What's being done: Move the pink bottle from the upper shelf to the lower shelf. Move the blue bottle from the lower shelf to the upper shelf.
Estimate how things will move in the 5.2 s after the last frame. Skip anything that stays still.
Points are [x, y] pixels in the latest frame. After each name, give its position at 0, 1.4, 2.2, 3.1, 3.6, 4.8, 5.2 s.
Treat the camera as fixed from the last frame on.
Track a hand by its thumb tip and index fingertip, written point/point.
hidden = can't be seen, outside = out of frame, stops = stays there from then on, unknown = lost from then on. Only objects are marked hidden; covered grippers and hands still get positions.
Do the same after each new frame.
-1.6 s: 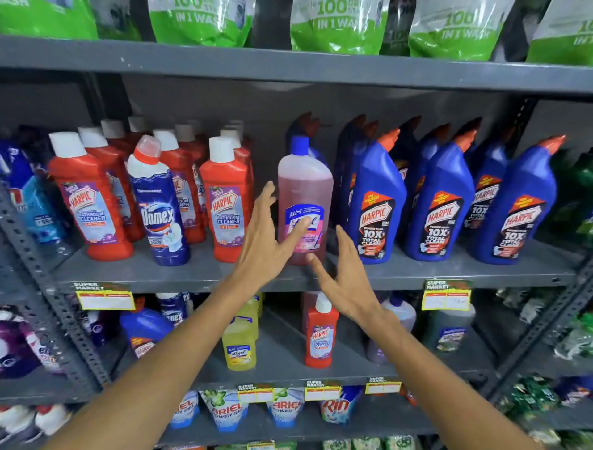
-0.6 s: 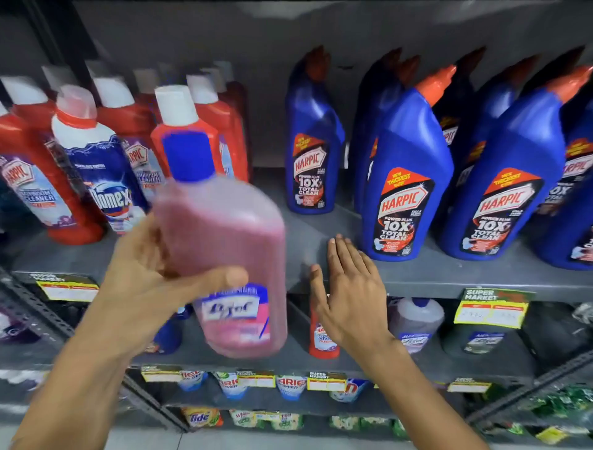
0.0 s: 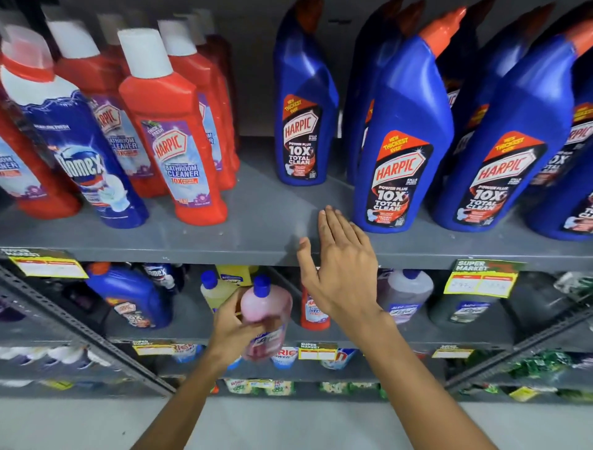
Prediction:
pink Lizol bottle with blue cap: [266, 317] [270, 297] stops
blue Harpic bottle with orange cap: [130, 297] [130, 297] [130, 297] [130, 297] [127, 295] [202, 241] [263, 150]
left hand: [279, 327]/[261, 294] [278, 295]/[258, 269] [277, 296]/[259, 269] [127, 331]/[111, 313] [133, 314]/[128, 298] [217, 281]/[203, 229] [280, 175]/[249, 116]
right hand: [308, 239]/[328, 213] [308, 239]/[330, 214] [305, 239]/[326, 213] [167, 326]/[186, 302] [172, 326]/[189, 303] [310, 247]/[320, 222] [326, 242]/[339, 216]

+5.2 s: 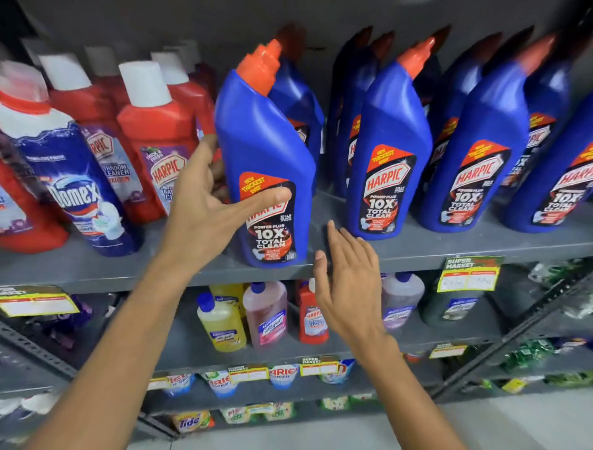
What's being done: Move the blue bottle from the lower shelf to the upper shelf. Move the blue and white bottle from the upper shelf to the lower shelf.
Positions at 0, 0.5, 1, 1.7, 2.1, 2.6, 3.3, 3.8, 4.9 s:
blue Harpic bottle with orange cap: [267, 169] [279, 159] [283, 156] [284, 156] [286, 166] stops
blue and white Domex bottle: [63, 172] [63, 172] [63, 172] [63, 172] [63, 172] [63, 172] outside [86, 348] [131, 326]
left hand: [284, 191]/[250, 138] [290, 173]/[265, 129] [292, 172]/[266, 132] [294, 188]/[266, 150] [220, 237]/[200, 224] [62, 211]/[38, 205] outside [103, 373]/[98, 336] [135, 347]/[132, 319]
right hand: [325, 253]/[334, 227] [324, 254]/[332, 232] [325, 254]/[332, 233] [323, 255]/[330, 233] [313, 255]/[318, 230] [122, 271]/[144, 232] [130, 269]/[157, 242] [134, 264]/[155, 237] [130, 258]/[152, 237]

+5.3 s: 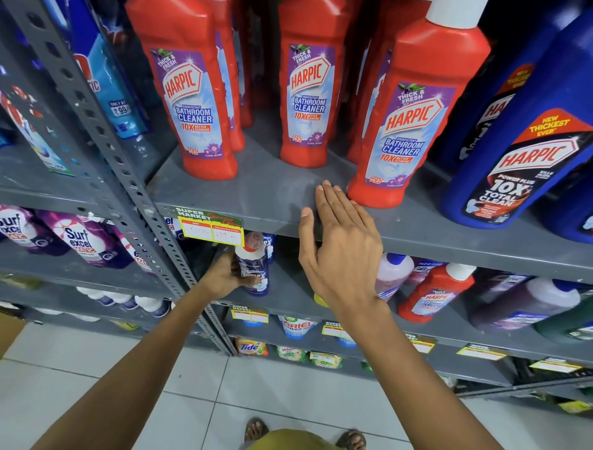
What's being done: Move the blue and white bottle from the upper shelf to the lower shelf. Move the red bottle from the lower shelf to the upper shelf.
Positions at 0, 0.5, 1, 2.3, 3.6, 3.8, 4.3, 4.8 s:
red Harpic bottle with white cap: [435, 293] [435, 293] [435, 293] [379, 307] [288, 104] [291, 102] [292, 98] [279, 99]
left hand: [254, 287]/[248, 257] [290, 334]/[271, 334] [430, 324]/[416, 301] [399, 332]/[379, 306] [299, 131]/[282, 73] [302, 125]/[286, 68] [305, 125]/[287, 73] [353, 327]/[343, 313]
right hand: [315, 209]/[327, 189] [342, 250]/[346, 219] [466, 328]/[472, 307] [430, 309]/[436, 281] [328, 220]/[337, 202] [328, 220]/[337, 202] [326, 220]/[334, 203] [381, 299]/[381, 276]

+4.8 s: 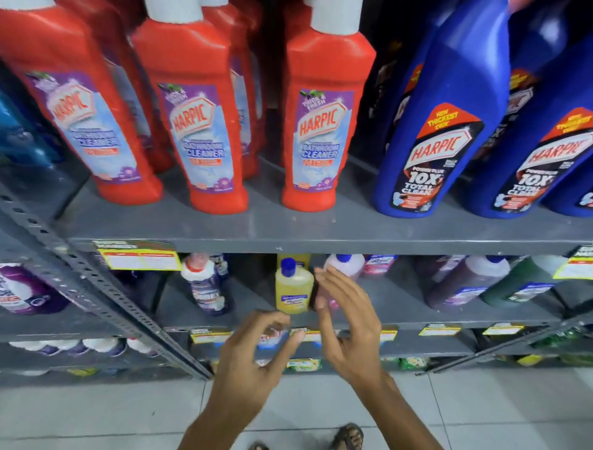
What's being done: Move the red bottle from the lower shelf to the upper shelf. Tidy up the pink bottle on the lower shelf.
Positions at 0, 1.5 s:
pink Lizol bottle with blue cap: [343, 274] [384, 282]
left hand: [303, 335]/[293, 322] [370, 295]/[354, 268]
right hand: [330, 301]/[326, 278] [408, 317]/[410, 299]

